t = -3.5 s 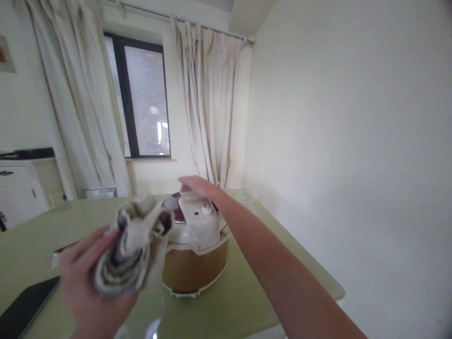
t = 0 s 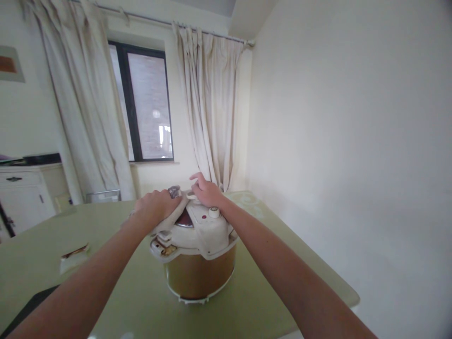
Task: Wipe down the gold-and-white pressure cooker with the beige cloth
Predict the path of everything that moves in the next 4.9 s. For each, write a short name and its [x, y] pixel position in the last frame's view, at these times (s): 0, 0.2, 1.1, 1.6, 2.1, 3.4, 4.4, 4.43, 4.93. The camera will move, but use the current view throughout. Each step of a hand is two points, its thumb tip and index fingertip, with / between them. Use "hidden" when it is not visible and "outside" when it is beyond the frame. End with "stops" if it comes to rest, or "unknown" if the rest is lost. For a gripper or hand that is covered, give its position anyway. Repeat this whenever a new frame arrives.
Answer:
beige patterned cloth: hidden [176, 223] [184, 187] [200, 156] [225, 197] [219, 194] [214, 190] [215, 190] [222, 198]
right hand: [192, 186]/[190, 181] [194, 186]/[189, 178] [188, 185]/[184, 174] [191, 175]/[200, 138] [218, 196]/[215, 187] [211, 184]/[211, 186] [212, 178]/[211, 182] [212, 178]/[211, 182] [215, 183]/[218, 186]

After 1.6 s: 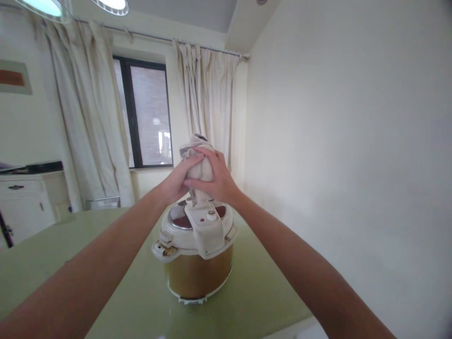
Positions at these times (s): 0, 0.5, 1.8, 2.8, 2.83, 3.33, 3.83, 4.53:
beige patterned cloth: [198, 165] [222, 202] [217, 199] [213, 195] [213, 195] [220, 203] [219, 197] [232, 214]
left hand: [200, 154]/[207, 157] [205, 193]/[205, 204] [206, 190]/[206, 200] [205, 190]/[205, 200] [205, 190]/[205, 200] [204, 191]/[203, 202] [213, 196]/[209, 200] [207, 191]/[208, 200]
right hand: [190, 182]/[199, 149] [216, 201]/[214, 192] [209, 189]/[210, 192] [210, 184]/[209, 188] [211, 184]/[209, 188] [213, 189]/[216, 191] [203, 189]/[203, 192] [221, 201]/[220, 199]

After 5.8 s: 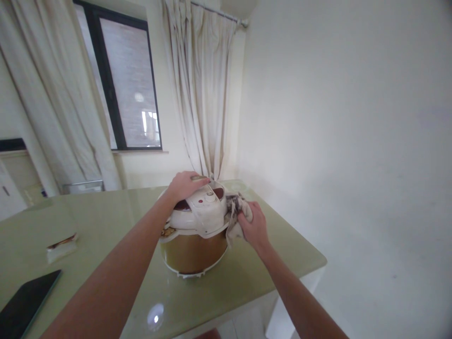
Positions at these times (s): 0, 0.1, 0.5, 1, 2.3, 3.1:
beige patterned cloth: [237, 216] [239, 222] [235, 224] [229, 254] [194, 262] [226, 252]
right hand: [239, 213]/[236, 208] [241, 224]/[238, 213] [239, 229]/[231, 211] [232, 244]/[235, 230] [194, 280]/[193, 253] [229, 252]/[231, 230]

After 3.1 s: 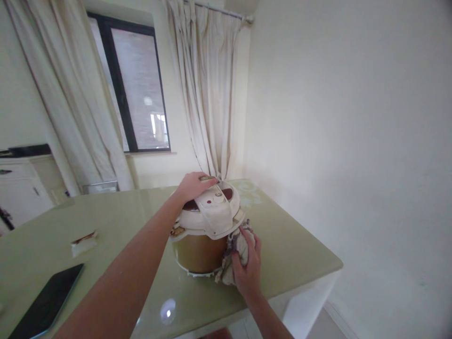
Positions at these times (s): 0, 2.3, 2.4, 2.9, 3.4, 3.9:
beige patterned cloth: [236, 252] hidden hidden [170, 173] [181, 186] [174, 198]
left hand: [218, 179]/[211, 183] [200, 174]/[202, 174] [192, 172]/[195, 169] [173, 162]/[171, 159] [192, 170]/[190, 176] [181, 185]/[173, 194]

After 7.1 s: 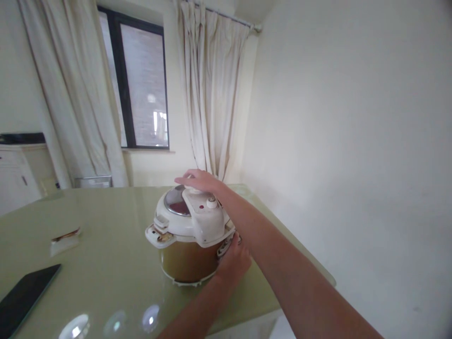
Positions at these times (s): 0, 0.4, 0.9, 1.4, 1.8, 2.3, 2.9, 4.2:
beige patterned cloth: [226, 246] [191, 274] [146, 234] [173, 193] [177, 209] [177, 207] [177, 209] [202, 212]
left hand: [247, 254]/[254, 251] [179, 285]/[185, 269] [152, 229]/[152, 221] [181, 183]/[181, 182] [178, 203]/[175, 199] [178, 200]/[173, 201] [183, 197]/[171, 201] [207, 202]/[198, 197]
right hand: [173, 181]/[182, 182] [171, 182]/[181, 183] [170, 182]/[180, 184] [177, 169]/[179, 169] [177, 176]/[182, 177] [184, 185]/[184, 183] [185, 186]/[185, 185] [192, 184]/[190, 188]

